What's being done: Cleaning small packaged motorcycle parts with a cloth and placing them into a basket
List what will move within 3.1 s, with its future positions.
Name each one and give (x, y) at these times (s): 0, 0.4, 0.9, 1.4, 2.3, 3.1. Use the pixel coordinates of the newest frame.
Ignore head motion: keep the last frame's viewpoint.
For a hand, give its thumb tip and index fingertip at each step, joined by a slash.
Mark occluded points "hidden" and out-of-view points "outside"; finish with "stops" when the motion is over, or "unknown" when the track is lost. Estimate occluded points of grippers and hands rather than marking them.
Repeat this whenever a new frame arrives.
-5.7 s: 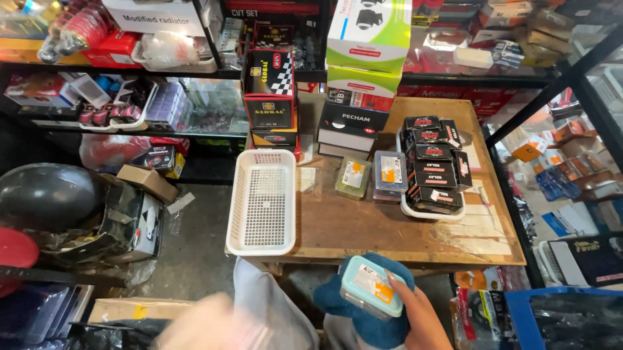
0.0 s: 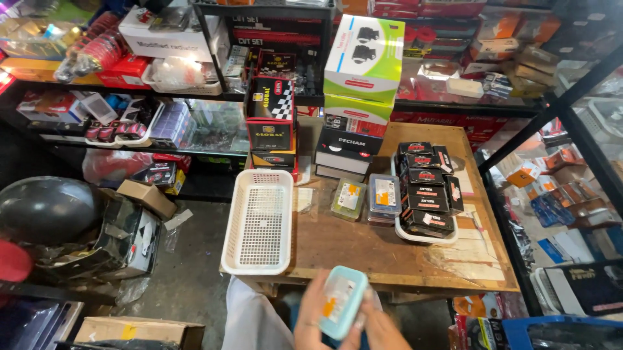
light blue lidded plastic box: (341, 300) (312, 282) (259, 239) (272, 247) stops
dark blue cloth: (355, 341) (473, 284) (458, 252) (459, 247) stops
yellow-green clear plastic box: (349, 198) (349, 198) (349, 198) (349, 198) (346, 190) (259, 203)
left hand: (356, 324)/(324, 281) (332, 301)/(293, 267) (281, 251)/(244, 225) (294, 269)/(268, 233) (354, 210)/(328, 185) (267, 218)/(236, 197)
right hand: (361, 300)/(355, 286) (530, 252)/(529, 247) (448, 237)/(464, 219) (450, 235)/(464, 218) stops

